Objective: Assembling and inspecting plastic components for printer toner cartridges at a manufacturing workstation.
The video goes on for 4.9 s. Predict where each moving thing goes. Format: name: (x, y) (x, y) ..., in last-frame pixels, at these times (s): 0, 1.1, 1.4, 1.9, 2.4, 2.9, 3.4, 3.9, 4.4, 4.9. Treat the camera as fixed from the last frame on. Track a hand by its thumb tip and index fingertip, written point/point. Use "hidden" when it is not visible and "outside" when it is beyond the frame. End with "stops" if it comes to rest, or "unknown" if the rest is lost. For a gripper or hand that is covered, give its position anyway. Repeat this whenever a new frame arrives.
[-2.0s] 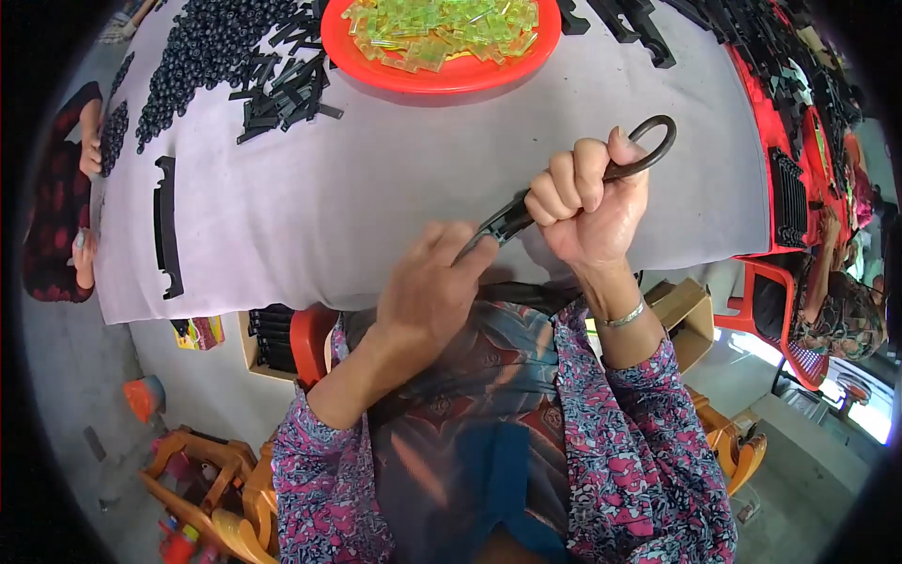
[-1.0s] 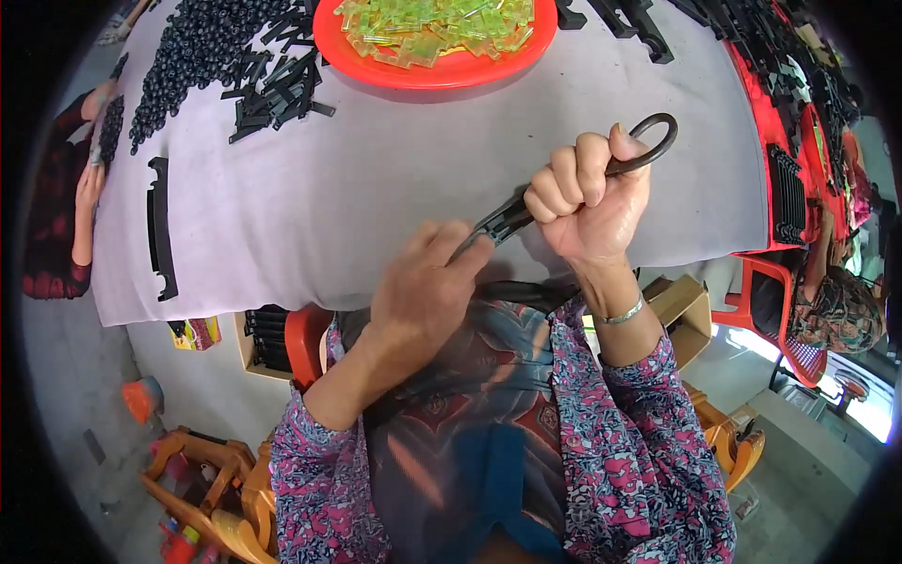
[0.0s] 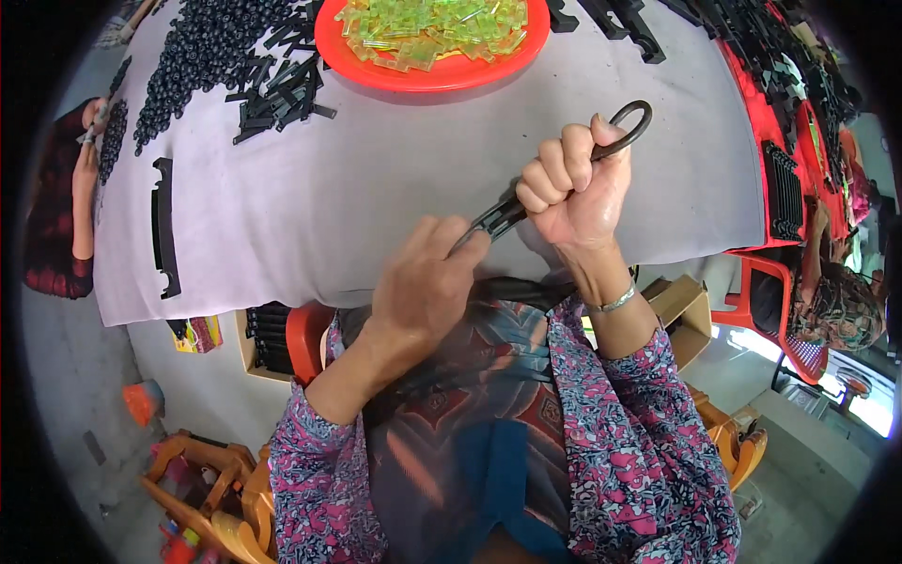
metal rod tool with loop handle: (582, 161) (594, 129) (576, 135) (586, 149) stops
long black plastic housing: (479, 228) (482, 235) (476, 240) (470, 246) (471, 246) (470, 247) (467, 254) (474, 265) (307, 278) (151, 235)
left hand: (465, 260)/(481, 238) (466, 264)/(473, 239) (453, 270)/(459, 245) (448, 270)/(453, 249) (450, 265)/(454, 247) (454, 262)/(455, 244) (446, 268)/(435, 228) (444, 268)/(445, 228) (333, 275)/(308, 249) (192, 234)/(174, 230)
right hand: (600, 113)/(584, 183) (583, 99)/(575, 103) (553, 111)/(565, 126) (546, 160)/(561, 147) (471, 230)/(491, 215) (472, 224)/(494, 213) (460, 272)/(459, 256) (456, 276)/(462, 260) (487, 234)/(481, 226) (484, 218)/(485, 213)

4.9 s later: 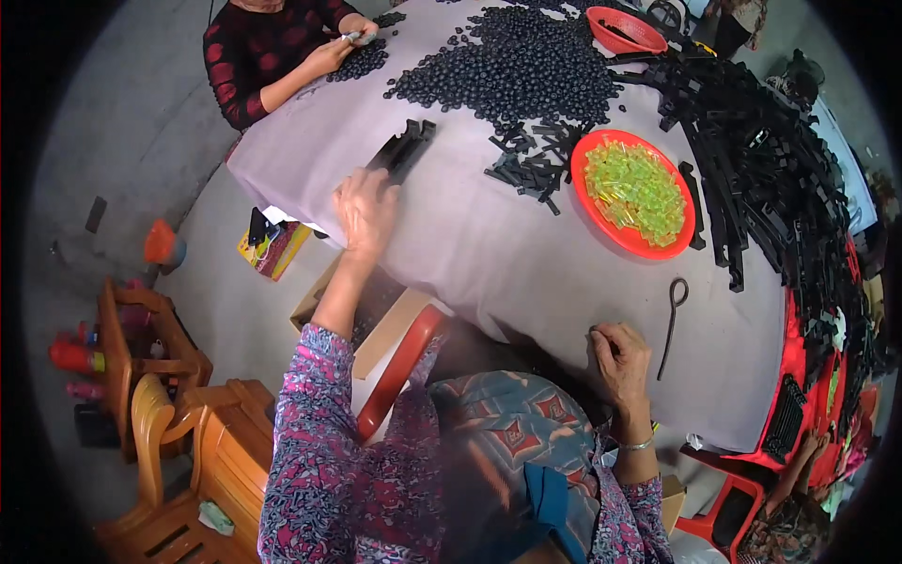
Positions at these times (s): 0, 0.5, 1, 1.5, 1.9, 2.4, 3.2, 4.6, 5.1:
long black plastic housing: (693, 204) (693, 204) (693, 204) (693, 204) (694, 205) (700, 213) (625, 252) (597, 301) (605, 293)
left hand: (393, 191)/(385, 175) (380, 193)/(376, 180) (363, 194)/(358, 174) (481, 234)/(477, 222) (462, 213)/(462, 242) (473, 217)/(464, 251) (526, 231)/(522, 201) (538, 290)/(558, 271) (546, 293)/(559, 269)
right hand: (597, 335)/(600, 332) (594, 336)/(597, 333) (590, 335)/(593, 331) (669, 292)/(673, 284) (680, 246)/(697, 228) (688, 243)/(705, 238) (643, 322)/(658, 289) (629, 338)/(637, 318) (623, 337)/(635, 321)

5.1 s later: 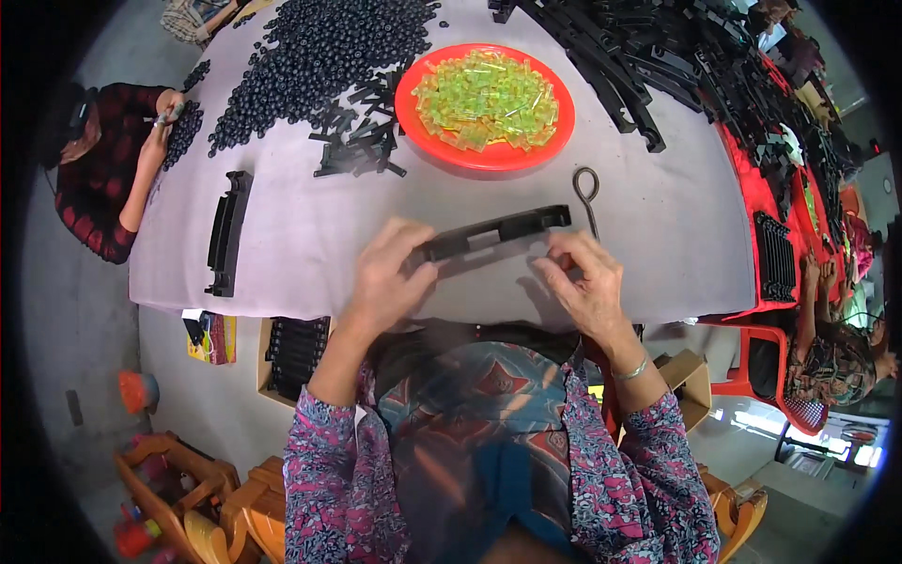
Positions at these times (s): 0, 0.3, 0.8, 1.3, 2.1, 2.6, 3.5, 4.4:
long black plastic housing: (486, 235) (507, 236) (486, 233) (483, 262) (494, 261) (495, 261) (479, 270) (486, 269)
small translucent green plastic piece: hidden hidden hidden hidden hidden (487, 180) (487, 265) (489, 263)
left hand: (430, 263)/(429, 233) (474, 291)/(482, 266) (512, 335)/(514, 309) (468, 282)/(454, 245) (466, 279)/(456, 249) (464, 279)/(455, 249) (466, 292)/(457, 262) (489, 266)/(493, 258)
right hand: (540, 266)/(546, 243) (514, 257)/(505, 253) (499, 269)/(500, 248) (519, 265)/(515, 240) (459, 139)/(455, 139) (498, 189)/(496, 184) (510, 272)/(504, 262) (495, 260)/(499, 248)

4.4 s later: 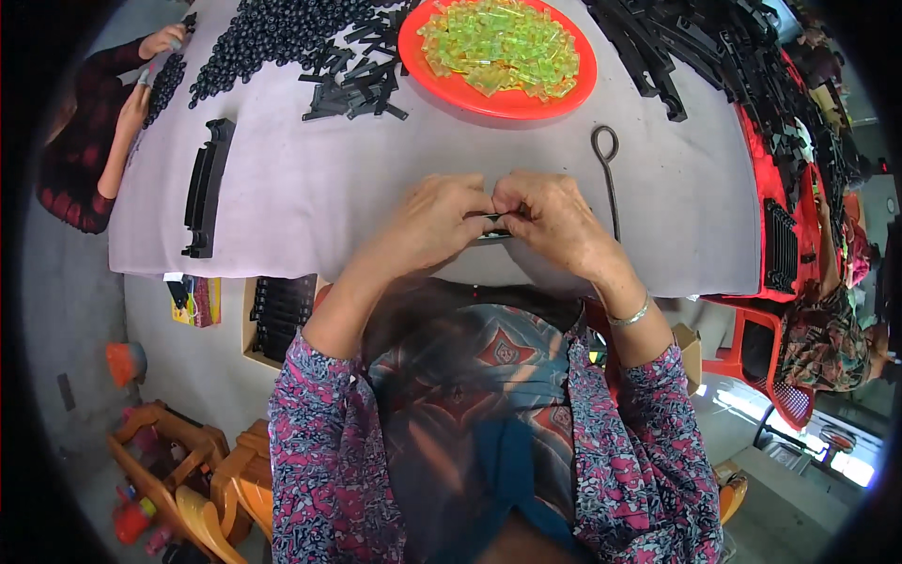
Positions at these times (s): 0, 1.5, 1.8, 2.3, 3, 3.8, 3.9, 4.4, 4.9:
left hand: (496, 222)/(500, 214) (476, 245)/(475, 207) (473, 248)/(471, 209) (400, 132)/(409, 121) (416, 139)/(419, 122) (422, 145)/(415, 134) (414, 144)/(408, 133) (418, 149)/(413, 140) (401, 154)/(400, 145)
right hand: (503, 216)/(508, 203) (496, 252)/(498, 242) (512, 248)/(510, 229) (566, 226)/(564, 224) (549, 231)/(547, 224) (545, 233)/(545, 228) (544, 233)/(544, 228) (544, 233)/(544, 229) (526, 244)/(526, 232)

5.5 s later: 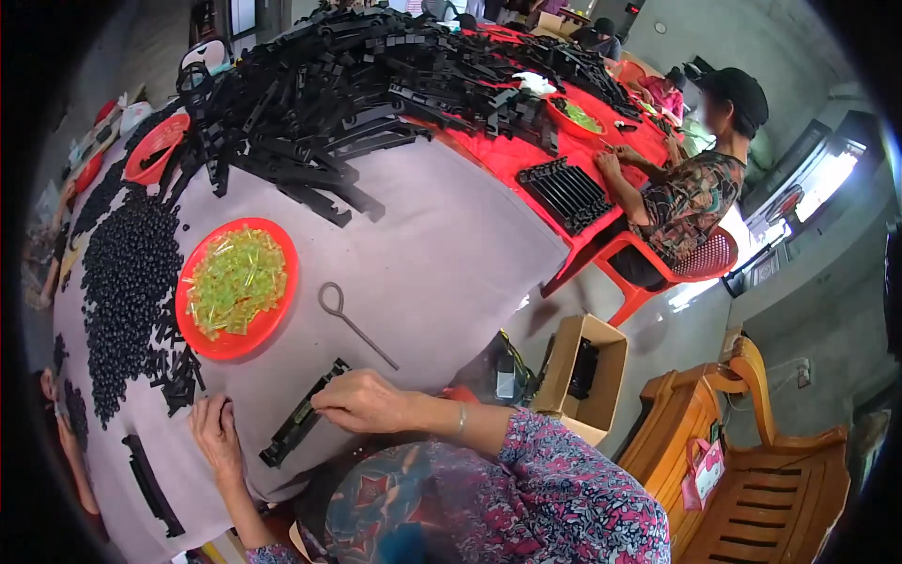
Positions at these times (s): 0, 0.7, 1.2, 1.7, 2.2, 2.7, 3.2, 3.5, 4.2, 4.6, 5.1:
small flat black plastic strip: hidden (220, 419) (202, 424) (195, 415) (309, 453) (318, 447) (327, 441) (318, 444) (315, 444) (316, 461) (317, 467)
left hand: (225, 408)/(221, 400) (222, 410)/(219, 399) (204, 408)/(202, 397) (201, 402)/(200, 394) (300, 447)/(296, 441) (327, 472)/(319, 462) (326, 453)/(311, 438) (316, 452)/(311, 443) (329, 456)/(313, 440) stops
right hand: (327, 410)/(319, 404) (325, 416)/(318, 408) (325, 420)/(317, 413) (322, 421)/(312, 413) (310, 442)/(312, 461) (321, 448)/(322, 460) (331, 428)/(336, 431) (323, 434)/(321, 428) (321, 423)/(332, 434) (320, 441)/(330, 450) (321, 451)/(329, 456)

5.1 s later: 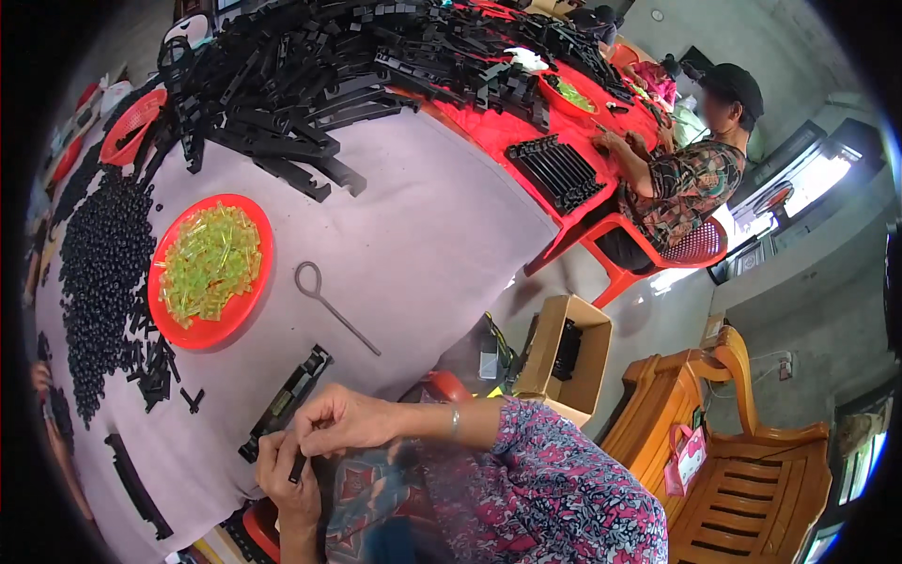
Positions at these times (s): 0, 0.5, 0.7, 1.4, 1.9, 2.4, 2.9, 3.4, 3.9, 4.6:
small flat black plastic strip: (299, 464) (298, 467) (299, 469) (324, 430) (320, 413) (320, 409) (321, 409) (326, 419) (294, 397) (291, 398)
left hand: (309, 450)/(297, 435) (300, 447)/(293, 437) (301, 447)/(294, 439) (309, 434)/(300, 432) (307, 438)/(303, 429) (314, 427)/(309, 413) (321, 429)/(321, 421) (311, 451)/(289, 438) (291, 425)/(268, 409) (290, 431)/(265, 410)
right hand: (302, 449)/(311, 454) (301, 451)/(310, 456) (302, 454)/(312, 459) (331, 418)/(336, 423) (330, 397)/(334, 402) (327, 402)/(335, 404) (328, 407)/(334, 400) (331, 407)/(340, 409) (298, 383)/(315, 389) (291, 379)/(307, 379)

